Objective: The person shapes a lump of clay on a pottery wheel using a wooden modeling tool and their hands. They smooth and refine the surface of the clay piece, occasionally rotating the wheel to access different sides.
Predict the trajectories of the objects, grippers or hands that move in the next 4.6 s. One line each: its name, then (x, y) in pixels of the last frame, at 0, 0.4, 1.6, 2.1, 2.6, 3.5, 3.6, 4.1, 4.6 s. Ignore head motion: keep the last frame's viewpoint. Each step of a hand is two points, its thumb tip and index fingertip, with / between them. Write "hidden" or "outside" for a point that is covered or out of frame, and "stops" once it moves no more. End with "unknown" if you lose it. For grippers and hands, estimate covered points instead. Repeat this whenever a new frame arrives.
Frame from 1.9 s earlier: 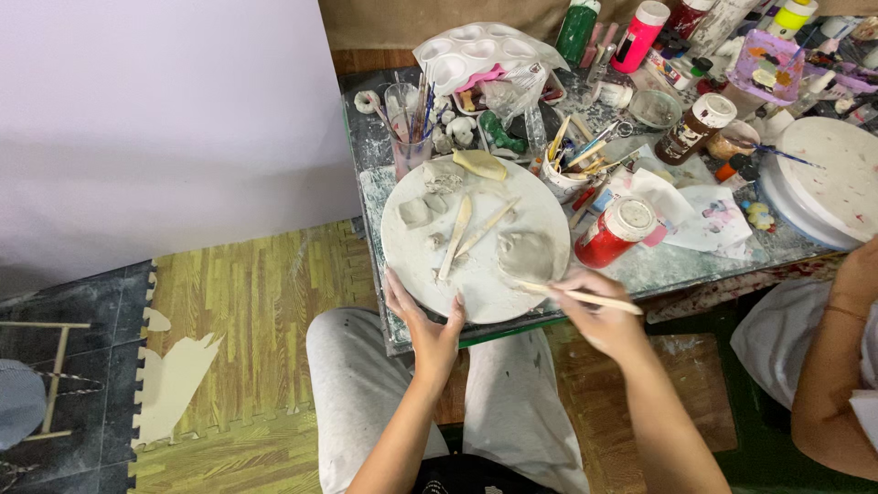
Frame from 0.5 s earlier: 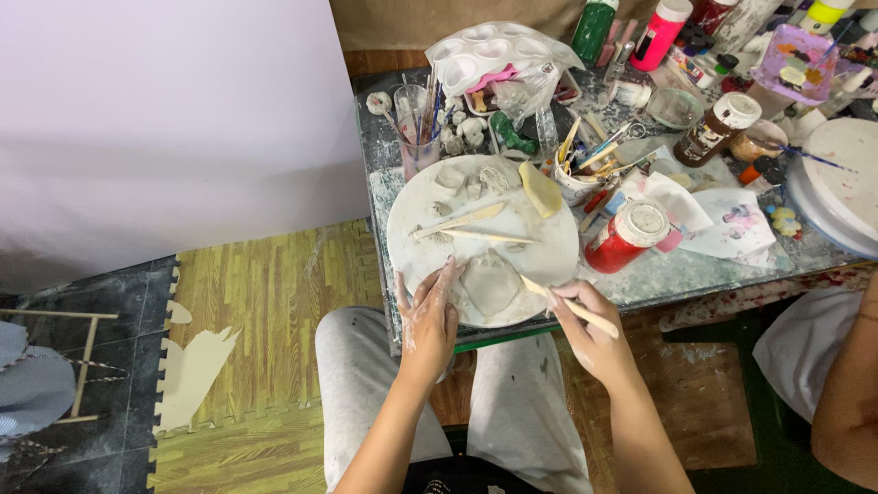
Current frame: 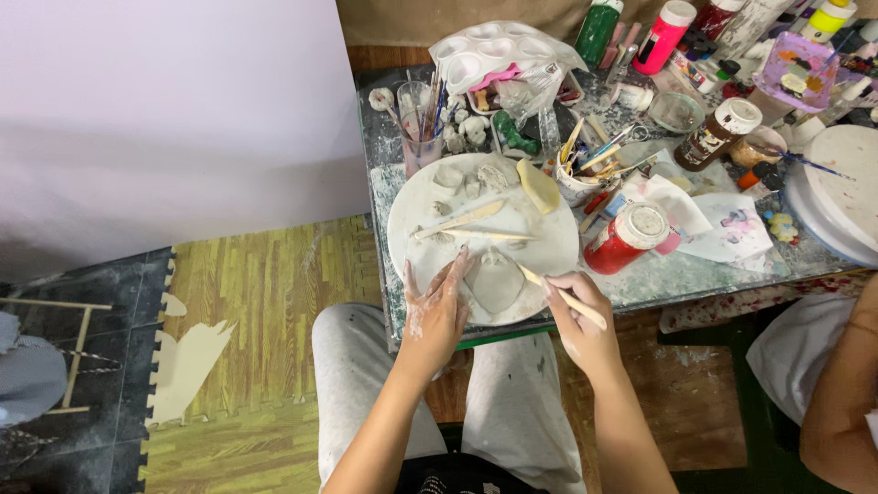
wooden modeling tool with angled blade: (564, 296) (548, 328) (573, 336) (597, 276) (599, 267) (542, 285) (551, 286) (579, 283) (559, 298)
left hand: (463, 308)/(461, 254) (466, 313)/(459, 269) (478, 328)/(467, 273) (468, 330)/(461, 272) (463, 317)/(437, 264) (475, 301)/(456, 239) (475, 303)/(459, 243) (484, 309)/(474, 253) (488, 295)/(502, 242)
right hand: (546, 291)/(545, 284) (536, 312)/(543, 314) (553, 339)/(551, 327) (587, 283)/(578, 276) (584, 265)/(583, 261) (539, 285)/(539, 280) (539, 288)/(541, 283) (560, 290)/(560, 276) (545, 292)/(546, 284)

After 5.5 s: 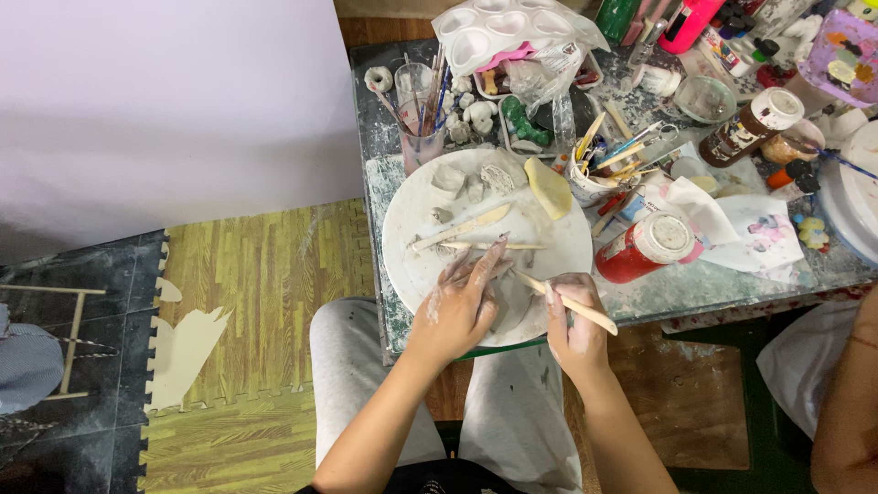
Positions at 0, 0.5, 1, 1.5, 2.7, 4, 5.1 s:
wooden modeling tool with angled blade: (567, 302) (600, 283) (596, 277) (598, 272) (549, 276) (549, 309) (570, 313)
left hand: (489, 299)/(499, 237) (499, 309)/(516, 256) (505, 310)/(517, 258) (507, 315)/(515, 255) (482, 300)/(470, 236) (495, 315)/(487, 262) (497, 316)/(501, 263)
right hand: (551, 291)/(557, 287) (589, 276)/(589, 272) (584, 269)/(583, 268) (586, 266)/(590, 258) (531, 273)/(534, 269) (529, 297)/(534, 293) (550, 299)/(557, 299)

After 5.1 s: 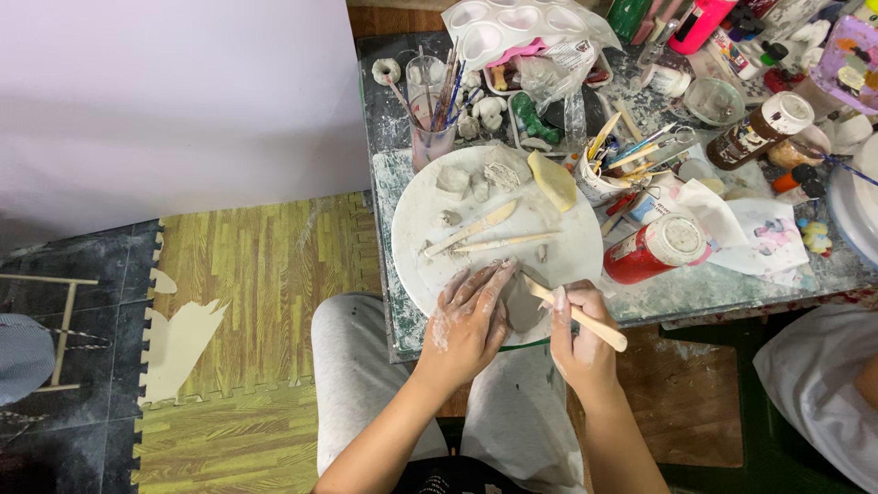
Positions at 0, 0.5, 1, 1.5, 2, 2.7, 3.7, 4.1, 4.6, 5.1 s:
wooden modeling tool with angled blade: (575, 313) (585, 315) (628, 315) (587, 292) (584, 290) (605, 300) (572, 267) (560, 247) stops
flat rounded gray clay piece: (517, 299) (519, 298) (517, 297) (476, 291) stops
left hand: (502, 315)/(508, 262) (502, 322)/(513, 267) (500, 323)/(519, 276) (473, 309)/(462, 248) (473, 321)/(459, 253) (450, 293)/(452, 250) (427, 287)/(429, 250) (431, 287)/(436, 250) stops
right hand: (556, 299)/(562, 299) (563, 299)/(566, 301) (610, 299)/(616, 296) (570, 287)/(567, 278) (566, 288)/(565, 282) (603, 298)/(614, 267) (552, 267)/(542, 272) (542, 249)/(534, 257) (539, 252)/(530, 253) (536, 253)/(529, 256)

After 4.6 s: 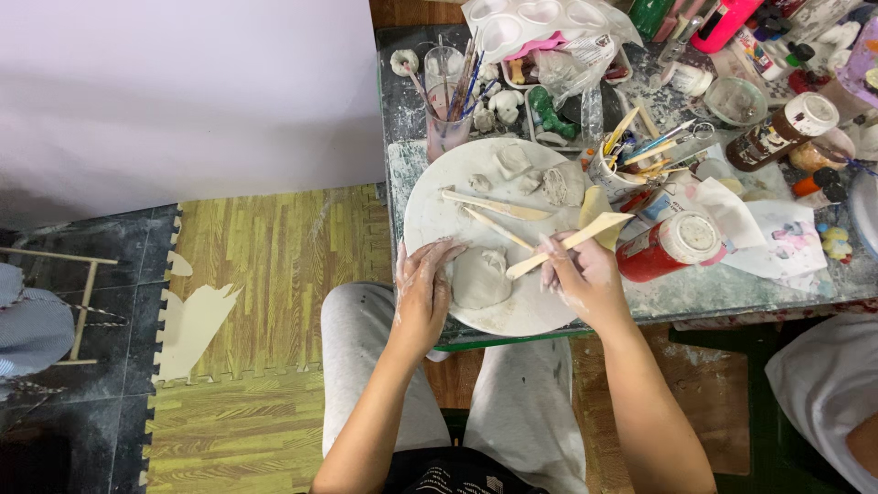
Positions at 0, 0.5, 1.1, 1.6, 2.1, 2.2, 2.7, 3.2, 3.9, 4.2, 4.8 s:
wooden modeling tool with angled blade: (568, 244) (567, 243) (570, 248) (561, 256) (572, 256) (561, 260) (571, 253) (555, 253) (552, 240) (545, 242) (549, 249)
right hand: (550, 248)/(541, 249) (547, 249)/(540, 252) (555, 254)/(546, 249) (542, 258)/(531, 261) (556, 258)/(542, 260) (551, 262)/(541, 264) (554, 254)/(548, 253) (542, 260)/(538, 256) (534, 253)/(528, 247) (524, 253)/(517, 247) (533, 258)/(526, 250)

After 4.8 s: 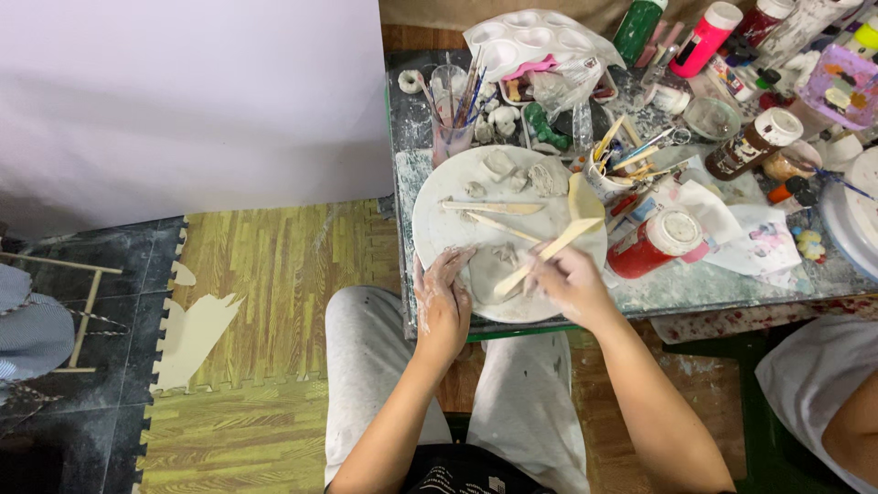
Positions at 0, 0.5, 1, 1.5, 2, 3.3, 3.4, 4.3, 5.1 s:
wooden modeling tool with angled blade: (546, 255) (562, 292) (563, 310) (604, 305) (609, 299) (547, 329) (572, 316) (613, 338) (640, 331)
left hand: (456, 288)/(462, 252) (473, 290)/(452, 257) (477, 298)/(460, 266) (483, 309)/(474, 267) (482, 309)/(480, 271) (472, 318)/(458, 282) (471, 316)/(460, 282) (475, 305)/(478, 294) (470, 291)/(472, 266)
right hand: (531, 264)/(524, 256) (539, 295)/(537, 297) (540, 310)/(543, 308) (576, 296)/(581, 299) (587, 291)/(586, 294) (518, 326)/(518, 321) (543, 314)/(540, 306) (594, 327)/(590, 322) (632, 327)/(712, 304)

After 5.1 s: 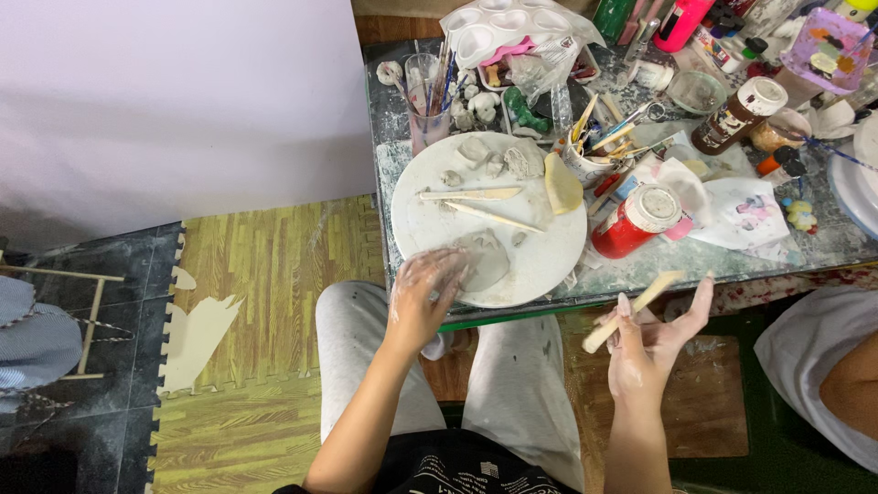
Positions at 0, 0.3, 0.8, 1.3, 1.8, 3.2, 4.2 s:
wooden modeling tool with angled blade: (631, 312) (628, 308) (617, 310) (592, 303) (591, 294) (624, 306) (615, 307)
flat rounded gray clay piece: (480, 261) (480, 261) (492, 264) (494, 262) (494, 262) (513, 260) (506, 260)
left hand: (460, 280)/(461, 255) (463, 302)/(475, 268) (479, 323)/(486, 276) (470, 295)/(467, 258) (473, 294)/(475, 264) (515, 315)/(526, 278) (504, 322)/(505, 276)
right hand: (622, 308)/(703, 280) (621, 305)/(635, 279) (625, 310)/(616, 279) (586, 290)/(582, 282) (593, 267)/(568, 248) (605, 300)/(622, 245) (600, 291)/(589, 283)

